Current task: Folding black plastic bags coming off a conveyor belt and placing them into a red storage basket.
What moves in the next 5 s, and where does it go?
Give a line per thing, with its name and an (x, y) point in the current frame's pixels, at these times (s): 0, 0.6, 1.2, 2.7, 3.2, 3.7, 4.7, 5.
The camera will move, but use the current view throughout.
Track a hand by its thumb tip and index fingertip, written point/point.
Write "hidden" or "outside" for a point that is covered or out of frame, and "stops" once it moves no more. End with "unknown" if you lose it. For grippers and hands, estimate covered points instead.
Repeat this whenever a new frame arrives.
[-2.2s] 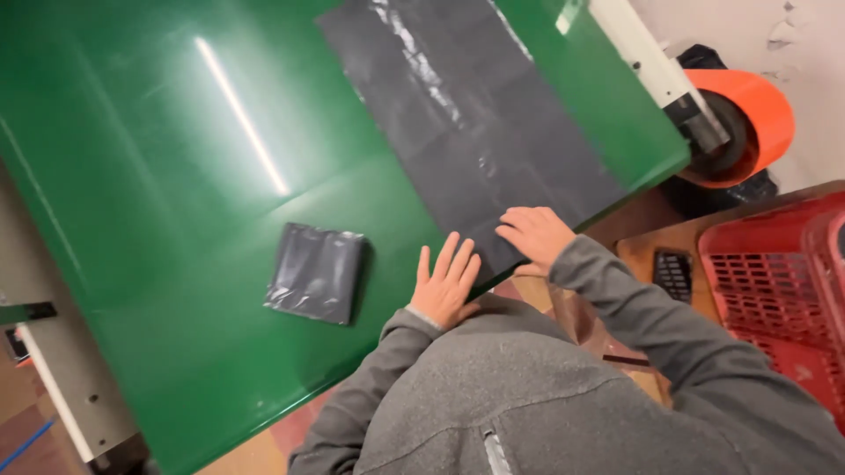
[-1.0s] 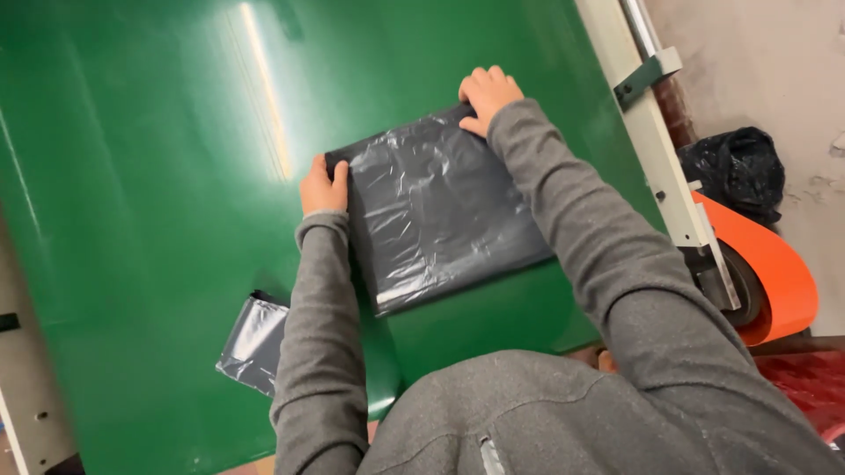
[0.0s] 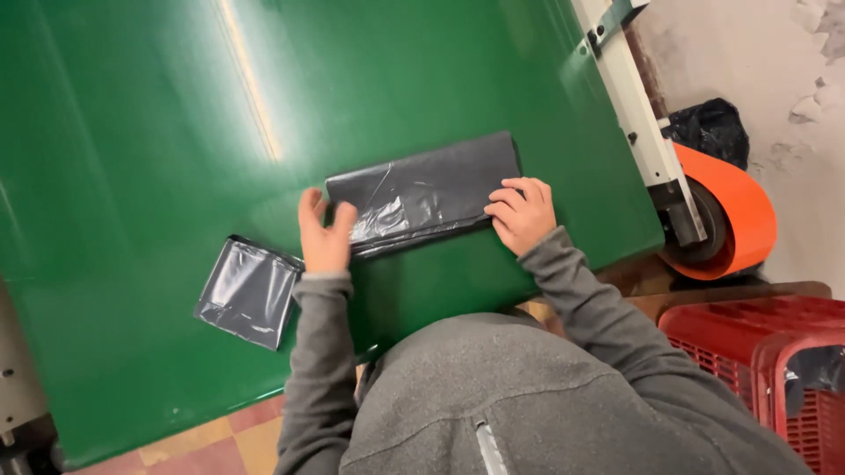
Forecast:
folded black plastic bag: (250, 292) (250, 292) (250, 292) (250, 292) (297, 273) (296, 328) (776, 343) (759, 334)
black plastic bag: (422, 194) (436, 188) (478, 191) (371, 271) (308, 262) (304, 321) (784, 344) (766, 334)
left hand: (347, 207)/(315, 189) (390, 253)/(390, 252) (445, 164)/(434, 181) (310, 304)/(296, 290) (274, 242)/(252, 231) (291, 342)/(288, 325) unknown
right hand: (495, 215)/(491, 210) (432, 274)/(415, 241) (513, 210)/(497, 200) (413, 263)/(415, 230) (319, 275)/(341, 251) (307, 351)/(316, 278) (807, 368)/(827, 363) (812, 362)/(829, 368)

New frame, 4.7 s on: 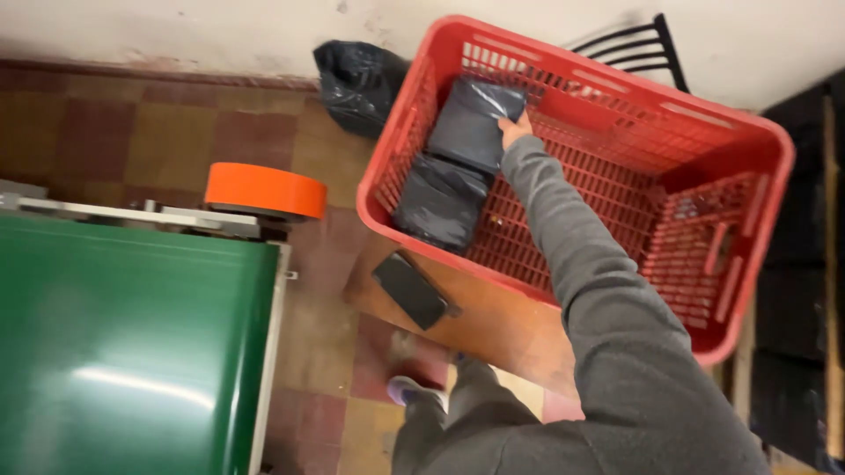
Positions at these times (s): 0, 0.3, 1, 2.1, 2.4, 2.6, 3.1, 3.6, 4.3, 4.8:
right hand: (502, 115)/(511, 94) (495, 111)/(512, 97) outside outside outside outside outside outside outside (212, 463)/(157, 463)

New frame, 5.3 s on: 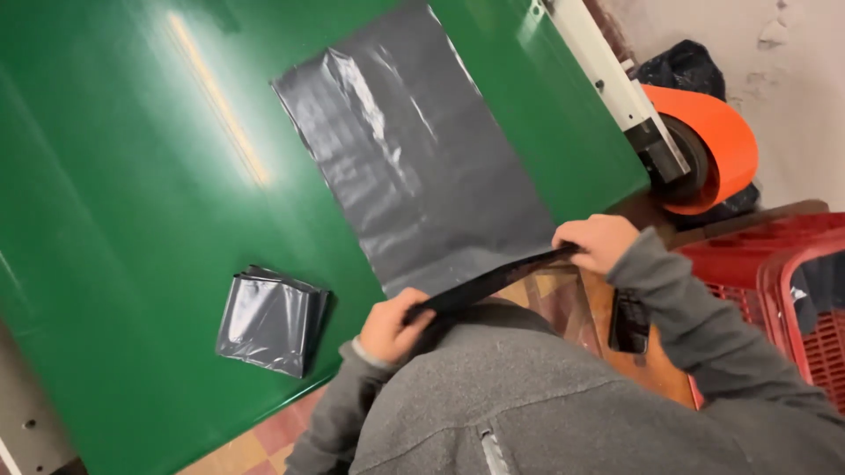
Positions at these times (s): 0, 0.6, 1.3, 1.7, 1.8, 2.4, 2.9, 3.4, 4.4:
black plastic bag: (272, 321) (272, 321) (272, 321) (272, 321) (272, 321) (272, 321) (272, 321) (272, 315) (448, 337)
black plastic bag: (409, 165) (403, 147) (405, 174) (406, 173) (408, 171) (479, 182) (495, 182) (297, 304) (444, 329)
left hand: (427, 309)/(425, 297) (295, 102)/(290, 102) (270, 184)/(326, 163) (377, 237)/(355, 206) (378, 241)/(370, 225) (430, 151)/(437, 179) (444, 215)/(432, 205) (244, 309)/(220, 306) (452, 344)/(473, 329)
right hand: (567, 249)/(552, 237) (418, 43)/(416, 21) (473, 143)/(464, 134) (482, 186)/(472, 178) (472, 191)/(463, 179) (502, 219)/(493, 215) (508, 198)/(505, 180) (313, 313)/(315, 294) (467, 352)/(475, 317)

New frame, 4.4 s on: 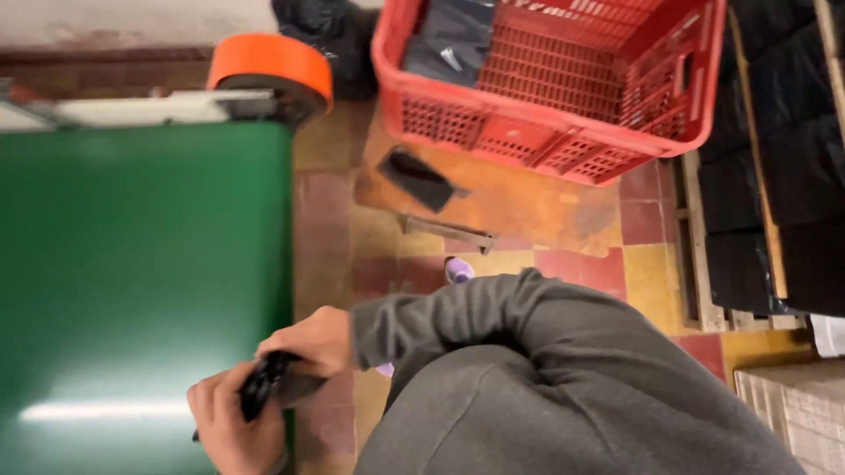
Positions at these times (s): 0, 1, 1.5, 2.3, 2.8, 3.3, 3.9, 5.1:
black plastic bag: (261, 385) (454, 43) (436, 25) hidden hidden hidden hidden hidden
black plastic bag: (269, 380) (456, 38) (437, 19) hidden hidden hidden hidden hidden
right hand: (290, 374)/(256, 353) (475, 36)/(495, 45) (453, 33)/outside (309, 422)/(269, 438) outside outside outside outside

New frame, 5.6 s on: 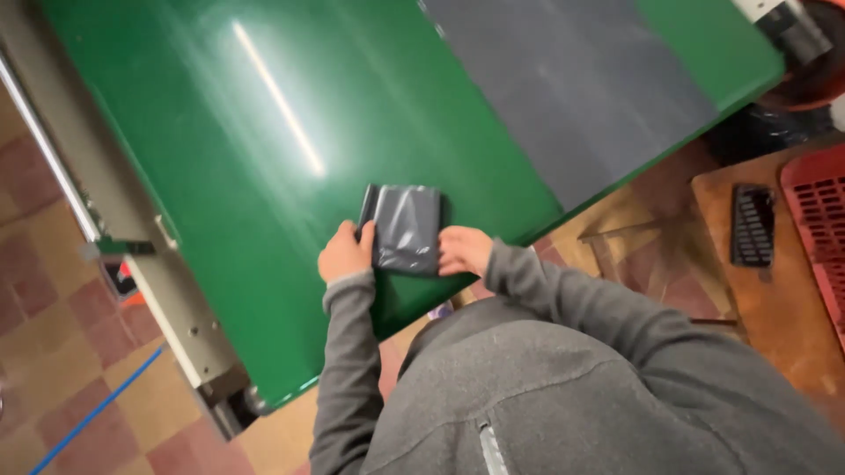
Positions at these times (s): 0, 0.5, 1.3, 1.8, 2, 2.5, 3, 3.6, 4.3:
black plastic bag: (561, 73) (575, 24) (517, 57) (515, 45) (529, 61) (553, 60) (576, 82) (587, 77) (493, 155)
left hand: (372, 222)/(354, 231) (576, 216)/(573, 172) (419, 37)/(414, 42) (479, 31)/(458, 30) (421, 71)/(458, 64) (521, 134)/(506, 103) (574, 146)/(566, 149) (554, 69)/(535, 66) (460, 175)/(440, 158)
right hand: (448, 242)/(443, 239) (590, 191)/(578, 154) outside outside outside (609, 86)/(601, 67) (575, 162)/(563, 146) (606, 101)/(599, 96) (512, 152)/(502, 127)

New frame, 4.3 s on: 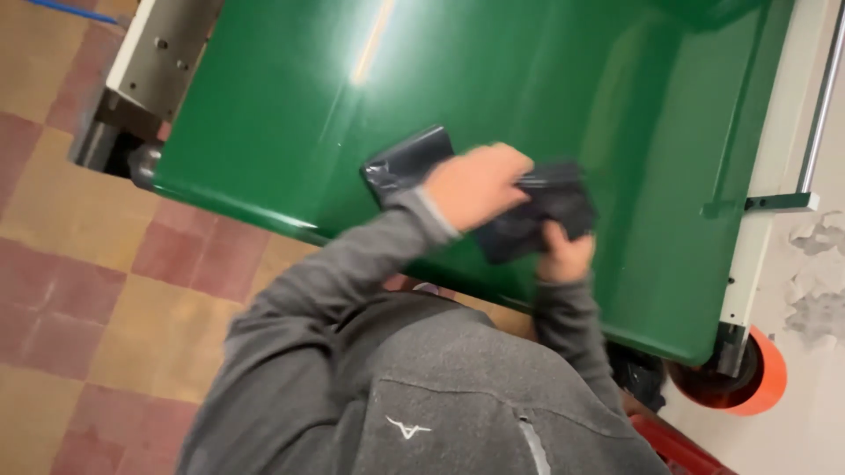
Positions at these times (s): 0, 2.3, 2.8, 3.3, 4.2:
black plastic bag: (407, 164) (646, 459) outside hidden hidden
black plastic bag: (539, 211) (647, 460) outside hidden hidden
black plastic bag: hidden hidden hidden outside (380, 87)
right hand: (549, 224)/(560, 202) outside (668, 466)/(696, 459) unknown

